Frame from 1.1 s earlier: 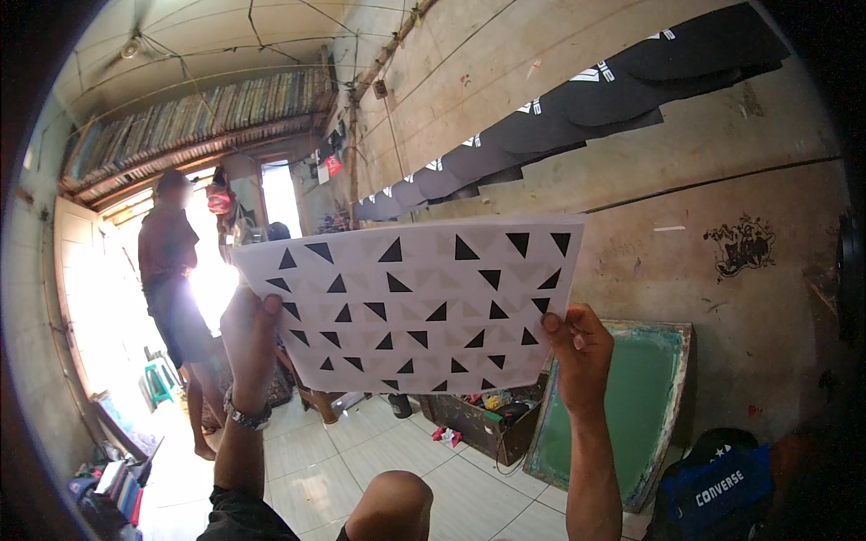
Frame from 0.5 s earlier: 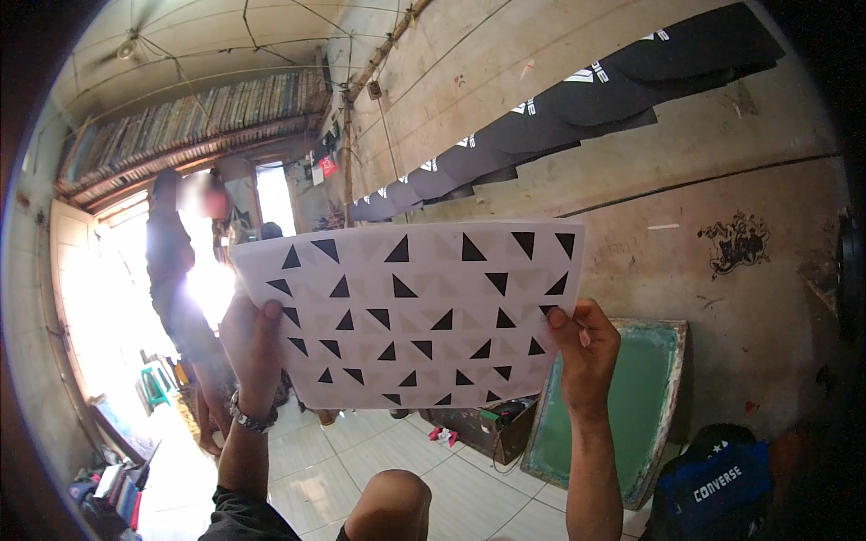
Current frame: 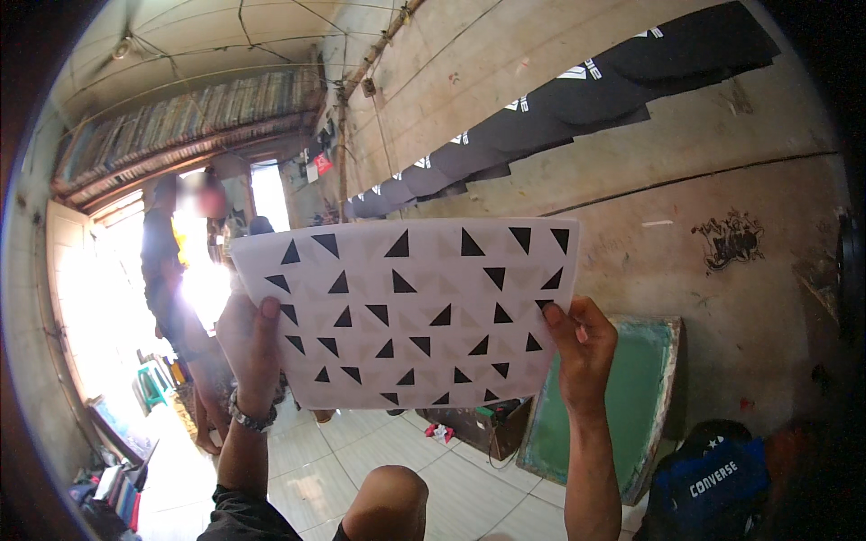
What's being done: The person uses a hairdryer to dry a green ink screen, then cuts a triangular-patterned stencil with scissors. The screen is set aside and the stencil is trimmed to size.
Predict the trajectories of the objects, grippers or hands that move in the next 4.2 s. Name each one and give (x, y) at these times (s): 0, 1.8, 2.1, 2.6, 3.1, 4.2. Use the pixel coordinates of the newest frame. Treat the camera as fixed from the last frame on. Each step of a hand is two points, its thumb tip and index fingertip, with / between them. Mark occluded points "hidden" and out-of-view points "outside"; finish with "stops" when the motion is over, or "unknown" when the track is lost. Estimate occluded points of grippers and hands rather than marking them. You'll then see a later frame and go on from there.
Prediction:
white sheet with sparse black triangles: (417, 312) (524, 343) (506, 281) (495, 303) (478, 321) (458, 336)
white sheet with dense black triangles: hidden (441, 365) (417, 342) (444, 382) (530, 221) (439, 425)
left hand: (267, 291)/(265, 277) (463, 308)/(460, 301) (412, 251)/(411, 239) (392, 289)/(392, 272) (380, 315)/(382, 301) (348, 312)/(349, 289)
right hand: (550, 312)/(547, 312) (604, 317)/(617, 302) (599, 339)/(586, 324) (609, 301)/(601, 308) (600, 294)/(599, 292) (608, 291)/(618, 287)

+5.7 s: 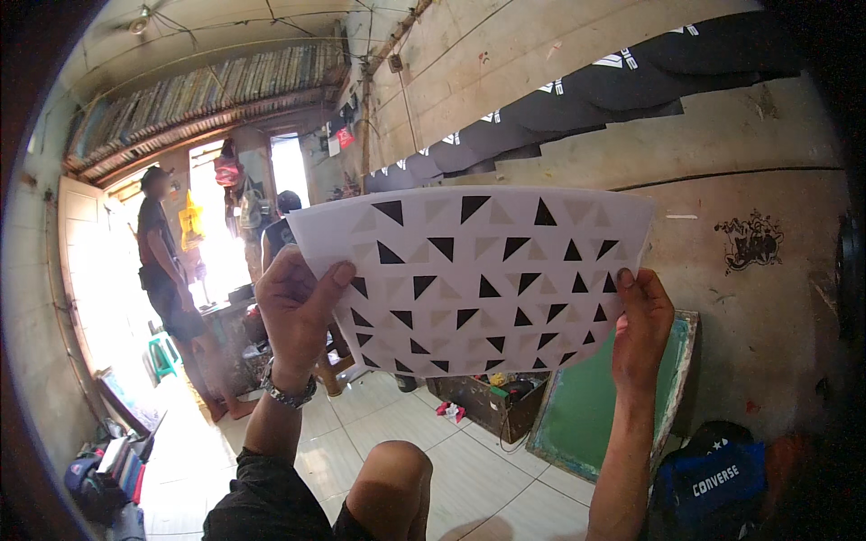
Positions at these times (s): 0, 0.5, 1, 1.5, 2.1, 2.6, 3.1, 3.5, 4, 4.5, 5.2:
white sheet with sparse black triangles: (480, 284) (480, 283) (482, 278) (475, 264) (478, 265) (481, 269) (481, 267) (447, 242) (477, 270) (524, 308) (620, 483)
left hand: (344, 271)/(332, 259) (349, 270)/(337, 255) (353, 260)/(341, 245) (311, 229)/(306, 217) (296, 235)/(288, 210) (307, 235)/(298, 219) (314, 242)/(308, 233) (319, 240)/(311, 237) (330, 243)/(317, 240) (419, 279)/(412, 275) (599, 433)/(600, 429)
right hand: (627, 275)/(617, 282) (621, 273)/(614, 287) (627, 268)/(619, 278) (618, 272)/(615, 271) (630, 271)/(619, 274) (628, 277)/(621, 271) (619, 280)/(635, 268) (576, 303)/(593, 291) (610, 270)/(624, 259) (638, 309)/(641, 306) (682, 519)/(685, 522)

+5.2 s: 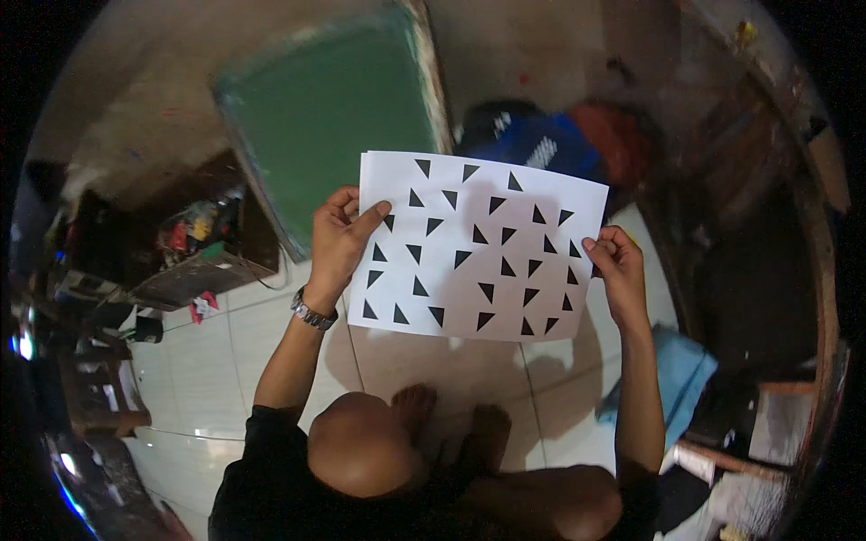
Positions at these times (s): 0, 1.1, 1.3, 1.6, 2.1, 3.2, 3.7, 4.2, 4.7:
white sheet with sparse black triangles: (476, 248) (459, 357) (463, 360) (492, 352) (522, 280) (517, 271) (501, 306) (458, 243) (579, 122)
left hand: (385, 206)/(380, 199) (421, 326)/(416, 319) (425, 329)/(420, 320) (422, 323)/(404, 297) (454, 290)/(447, 308) (427, 280)/(428, 286) (418, 268)/(416, 246) (383, 192)/(377, 173) (435, 144)/(439, 138)
right hand: (587, 244)/(592, 245) (503, 339)/(505, 333) (500, 338)/(502, 332) (535, 333)/(536, 329) (593, 296)/(597, 293) (587, 297)/(590, 292) (562, 311)/(563, 294) unknown

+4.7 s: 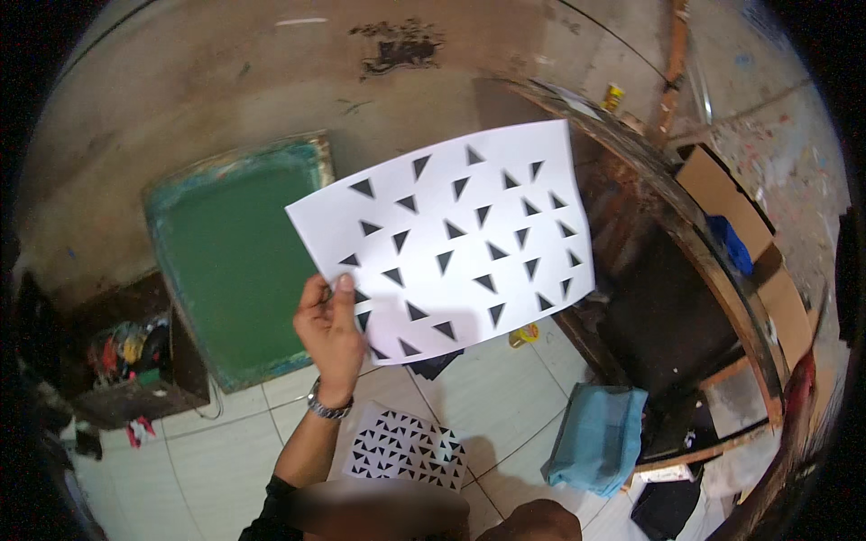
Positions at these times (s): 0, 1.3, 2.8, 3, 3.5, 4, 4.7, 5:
white sheet with sparse black triangles: (460, 243) (445, 248) (451, 273) (457, 282) (466, 295) (449, 276) (416, 251) (410, 247)
red-handled scissors: (801, 385) (465, 407) (475, 414) (477, 415) (480, 422) (480, 421) (460, 398) (455, 391)
left hand: (345, 281)/(348, 275) (301, 321)/(296, 309) (302, 295)/(298, 289) (316, 297)/(311, 286) (334, 288)/(331, 277) (309, 284)/(306, 274) (275, 319)/(275, 310) (279, 336)/(276, 324)
right hand: (801, 371)/(795, 358) (459, 444)/(445, 405) (474, 459)/(464, 428) (470, 452)/(457, 424) (473, 435)/(462, 421) (479, 469)/(455, 420) (438, 440)/(439, 393) (438, 429)/(436, 396)

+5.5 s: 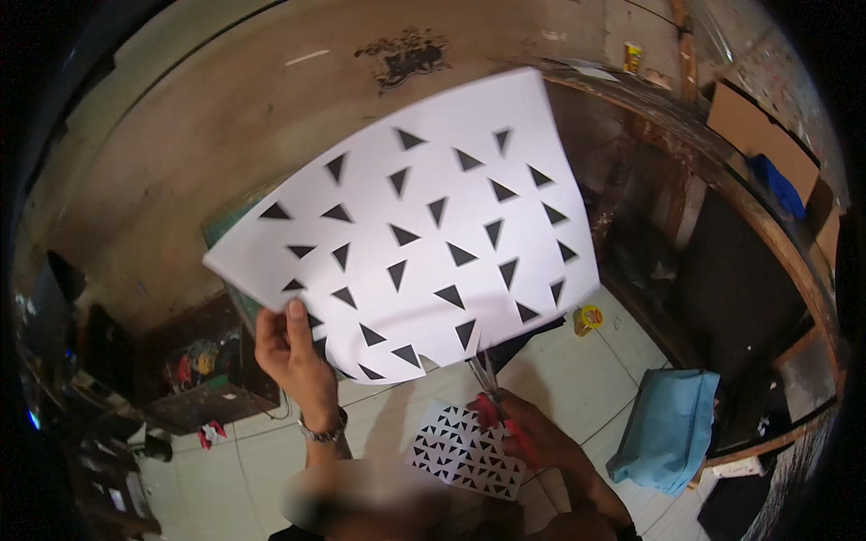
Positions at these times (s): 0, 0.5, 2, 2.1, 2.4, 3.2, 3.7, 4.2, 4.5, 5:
white sheet with sparse black triangles: (417, 237) (437, 277) (468, 296) (472, 300) (495, 358) (471, 315) (465, 316) (463, 323) stops
red-handled scissors: (495, 403) (524, 411) (604, 468) (601, 470) (600, 443) (559, 446) (557, 428) (558, 430) (559, 424) (562, 420)
left hand: (292, 304)/(296, 299) (310, 296)/(311, 292) (360, 297)/(365, 292) (368, 300)/(372, 295) (403, 322)/(406, 319) (373, 323)/(375, 318) (358, 331)/(357, 324) stops
right hand: (485, 445)/(471, 404) (512, 451)/(500, 411) (601, 466)/(600, 477) (601, 467)/(601, 474) (601, 451)/(578, 449) (557, 452)/(536, 449) (544, 443)/(537, 441) (544, 445)/(538, 441) (542, 442)/(539, 435) (543, 439)/(543, 430)

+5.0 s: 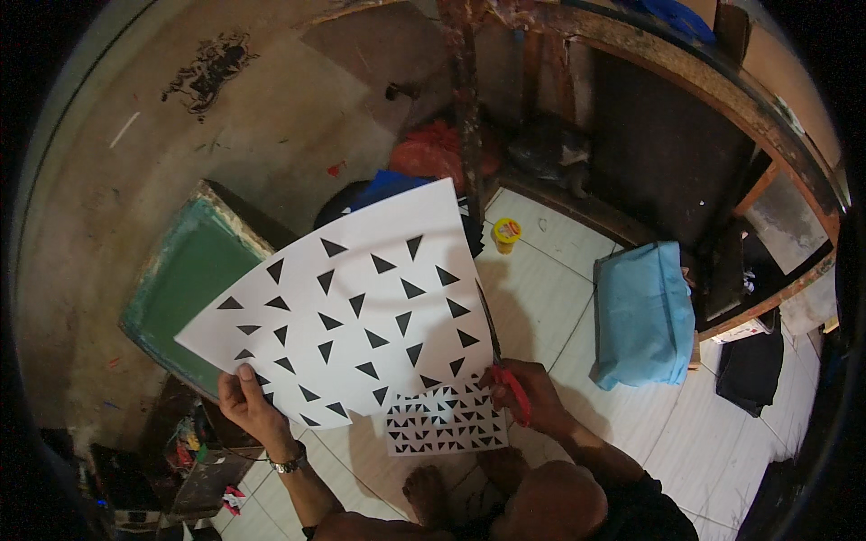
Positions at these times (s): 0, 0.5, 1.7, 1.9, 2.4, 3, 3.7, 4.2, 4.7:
white sheet with sparse black triangles: (349, 311) (361, 338) (368, 377) (378, 370) (403, 375) (371, 358) (377, 364) (358, 363) (365, 370)
red-handled scissors: (499, 365) (499, 357) (526, 368) (550, 352) (500, 291) (506, 367) (495, 365) stops
left hand: (242, 365)/(246, 360) (247, 366)/(250, 363) (275, 365)/(277, 368) (303, 358)/(306, 356) (295, 360)/(352, 331) (327, 363)/(313, 333) (327, 375)/(312, 346) (309, 382)/(293, 353) (312, 381)/(296, 351)
right hand: (485, 393)/(484, 381) (488, 388)/(486, 379) (528, 395)/(527, 378) (544, 367)/(543, 367) (464, 342)/(468, 320) (505, 376)/(487, 378) (493, 400)/(488, 374) (497, 394)/(483, 377) (489, 400)/(479, 383)

